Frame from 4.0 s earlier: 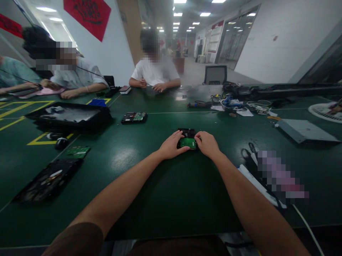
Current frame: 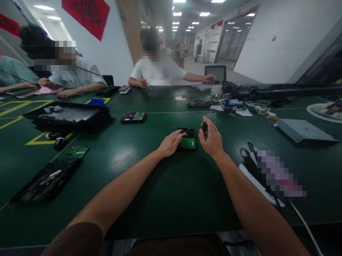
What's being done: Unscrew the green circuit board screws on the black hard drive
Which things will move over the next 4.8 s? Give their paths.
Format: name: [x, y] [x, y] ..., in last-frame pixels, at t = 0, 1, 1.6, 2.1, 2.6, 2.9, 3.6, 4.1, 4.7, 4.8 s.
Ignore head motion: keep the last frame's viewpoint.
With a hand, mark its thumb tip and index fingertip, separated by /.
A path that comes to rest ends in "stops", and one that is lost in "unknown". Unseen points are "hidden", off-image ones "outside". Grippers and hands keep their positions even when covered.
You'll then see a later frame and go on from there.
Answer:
left hand: [181, 136]/[186, 134] [188, 149]/[186, 134] stops
right hand: [202, 130]/[204, 116] [202, 131]/[206, 115] [203, 131]/[206, 115] [203, 131]/[207, 115] [204, 131]/[209, 115] [204, 129]/[212, 114] [203, 129]/[210, 114] [201, 129]/[208, 115] [200, 130]/[205, 115] [200, 130]/[205, 115]

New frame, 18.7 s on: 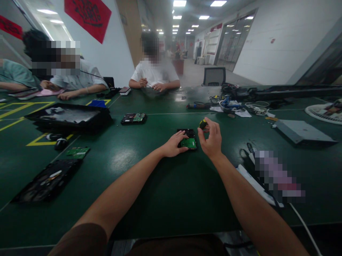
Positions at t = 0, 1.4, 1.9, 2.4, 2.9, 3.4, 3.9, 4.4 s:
right hand: [201, 130]/[205, 117] [202, 130]/[205, 117] [201, 130]/[205, 116] [202, 129]/[205, 116] [203, 124]/[203, 119] [198, 123]/[198, 119] [196, 125]/[196, 125] [199, 118]/[196, 122]

